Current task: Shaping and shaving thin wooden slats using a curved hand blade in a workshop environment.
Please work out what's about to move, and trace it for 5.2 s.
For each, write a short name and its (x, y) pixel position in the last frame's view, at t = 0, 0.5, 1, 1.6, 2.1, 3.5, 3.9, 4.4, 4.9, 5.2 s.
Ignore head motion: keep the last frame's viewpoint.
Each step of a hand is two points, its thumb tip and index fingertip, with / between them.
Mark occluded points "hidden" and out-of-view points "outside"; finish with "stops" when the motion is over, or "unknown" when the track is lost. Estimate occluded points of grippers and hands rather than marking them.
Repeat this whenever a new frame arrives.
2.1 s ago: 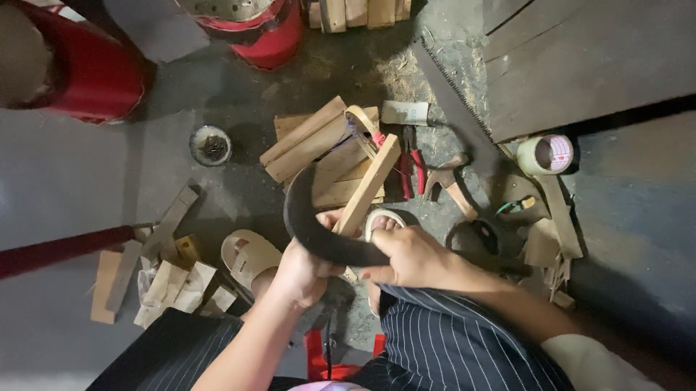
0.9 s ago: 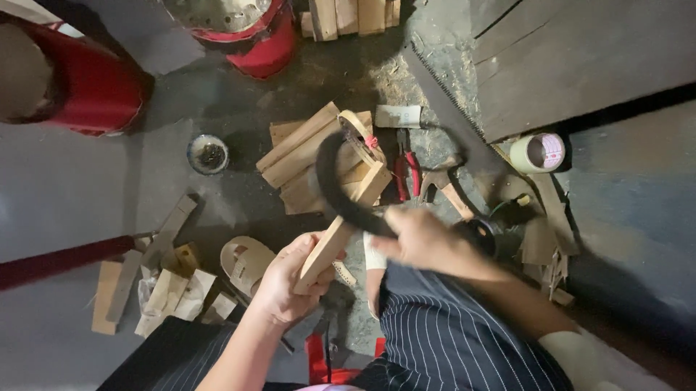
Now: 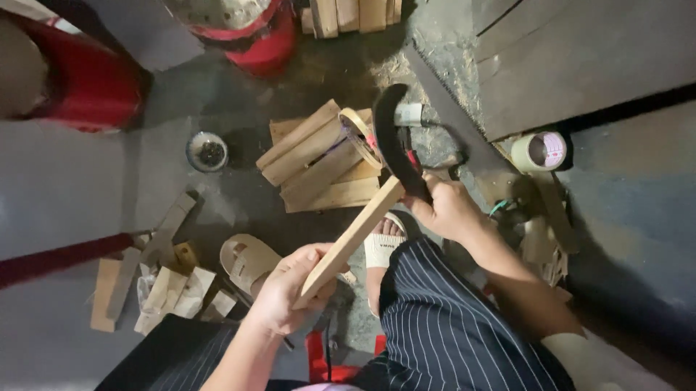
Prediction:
curved black hand blade: (396, 161) (338, 228) (319, 260) (320, 260) (345, 215) (355, 209) (406, 166) (351, 218) (335, 240) (348, 224)
light wooden slat: (350, 241) (348, 189) (363, 176) (366, 179) (359, 204) (348, 240) (329, 275) (336, 229) (357, 216) (345, 241)
left hand: (314, 254)/(340, 252) (319, 207)/(337, 202) (334, 201)/(350, 190) (339, 206)/(351, 196) (341, 227)/(340, 232) (331, 253)/(340, 249) (305, 289)/(319, 281) (316, 239)/(334, 234) (342, 227)/(342, 236) (327, 248)/(343, 240)
right hand: (404, 197)/(413, 188) (379, 269)/(387, 241) (364, 287)/(380, 258) (364, 288)/(380, 257) (379, 261)/(385, 250) (385, 247)/(403, 242) (414, 213)/(416, 221) (384, 254)/(397, 250) (368, 275)/(389, 254) (375, 261)/(386, 234)

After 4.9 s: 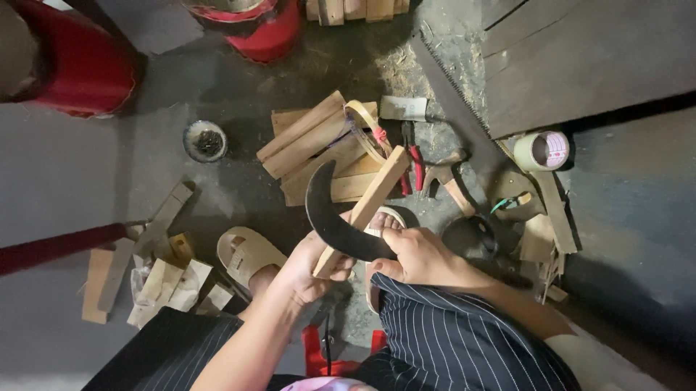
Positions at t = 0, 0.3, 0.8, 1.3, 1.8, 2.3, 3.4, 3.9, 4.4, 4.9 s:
curved black hand blade: (338, 235) (352, 219) (350, 226) (388, 189) (355, 217) (378, 196) (351, 213) (328, 255) (418, 168) (408, 184)
light wooden slat: (362, 212) (348, 236) (340, 250) (337, 248) (342, 249) (335, 238) (364, 212) (374, 192) (348, 245) (343, 210)
left hand: (347, 222)/(346, 232) (330, 243)/(346, 235) (329, 267)/(338, 271) (325, 267)/(338, 250) (323, 255)/(335, 250) (319, 239)/(336, 239) (344, 227)/(357, 229) (352, 215)/(361, 211) (335, 258)/(349, 245) (334, 251)/(337, 217)
right hand: (372, 271)/(392, 250) (378, 257)/(389, 230) (382, 259)/(389, 227) (408, 233)/(413, 236) (389, 254)/(397, 224) (405, 239)/(413, 235) (383, 253)/(394, 239) (372, 283)/(387, 255) (426, 217)/(433, 217) (416, 233)/(429, 229)

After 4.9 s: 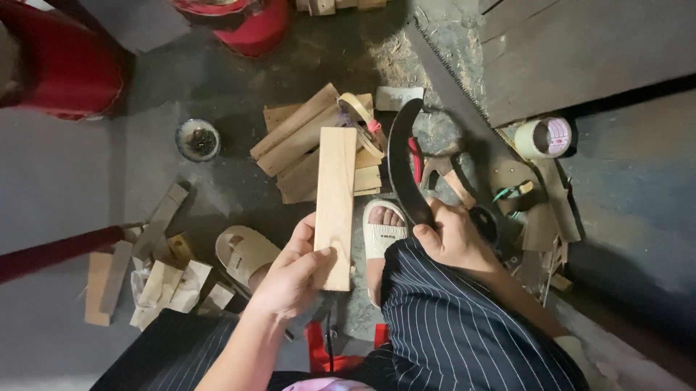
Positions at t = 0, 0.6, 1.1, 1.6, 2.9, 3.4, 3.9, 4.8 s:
curved black hand blade: (401, 177) (372, 204) (324, 254) (320, 264) (363, 207) (330, 253) (409, 155) (500, 203)
light wooden slat: (335, 207) (338, 181) (360, 168) (356, 179) (341, 240) (345, 219) (340, 248) (332, 231)
left hand: (328, 249)/(330, 214) (316, 218)/(325, 197) (337, 196)/(349, 177) (340, 210)/(350, 192) (312, 269)/(327, 248) (314, 256)/(331, 243) (305, 277)/(322, 259) (318, 275)/(324, 250)
right hand: (412, 228)/(425, 223) (400, 252)/(411, 238) (372, 283)/(388, 253) (368, 286)/(387, 254) (391, 250)/(410, 236) (372, 277)/(396, 252) (424, 206)/(438, 204) (458, 242)/(459, 221)

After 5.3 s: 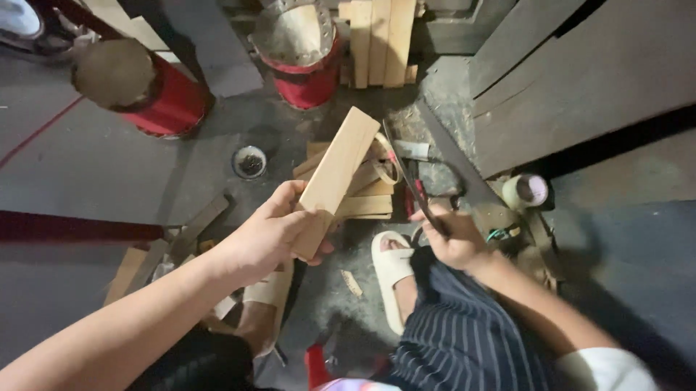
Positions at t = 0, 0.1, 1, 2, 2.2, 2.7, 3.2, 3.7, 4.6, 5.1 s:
curved black hand blade: (410, 182) (388, 196) (326, 210) (332, 185) (348, 157) (325, 193) (369, 150) (368, 176) (355, 214) (355, 217)
light wooden slat: (336, 181) (332, 185) (338, 177) (330, 183) (327, 184) (324, 180) (312, 209) (344, 206) (344, 211) (346, 219)
left hand: (315, 212)/(318, 190) (310, 215)/(318, 197) (317, 196)/(329, 211) (307, 199)/(322, 199) (304, 201)/(319, 201) (303, 199)/(320, 201) (312, 212)/(312, 208) (362, 206)/(351, 205) (337, 195)/(337, 200) (333, 207)/(336, 211)
right hand: (424, 220)/(414, 217) (409, 230)/(414, 224) (391, 210)/(395, 207) (398, 198)/(397, 202) (401, 190)/(402, 190) (389, 205)/(387, 198) (389, 209)/(387, 192) (400, 205)/(395, 201) (388, 240)/(387, 237) (392, 246)/(390, 242)

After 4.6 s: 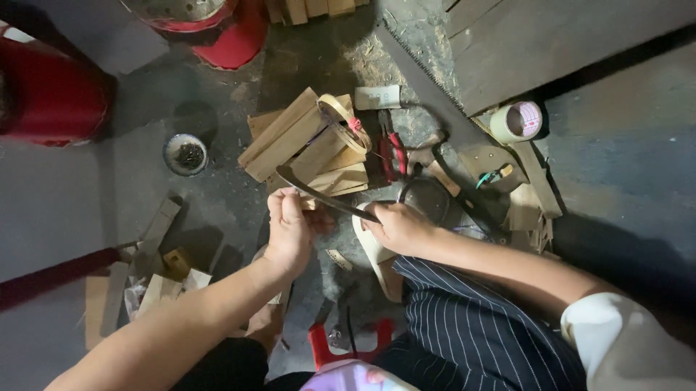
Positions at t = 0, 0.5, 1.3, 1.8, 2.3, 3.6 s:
curved black hand blade: (324, 200) (325, 199) (318, 207) (334, 202) (334, 201) (319, 216)
light wooden slat: (308, 204) (314, 207) (306, 214) (310, 208) (308, 209) (309, 219)
left hand: (294, 190)/(298, 191) (295, 198)/(301, 199) (279, 210)/(287, 211) (283, 211)/(291, 210) (282, 212)/(290, 212) (285, 211)/(294, 207)
right hand: (366, 224)/(366, 219) (373, 224)/(371, 218) (370, 224)/(369, 218) (375, 219)/(381, 217) (376, 218)/(381, 215) (376, 226)/(379, 223)

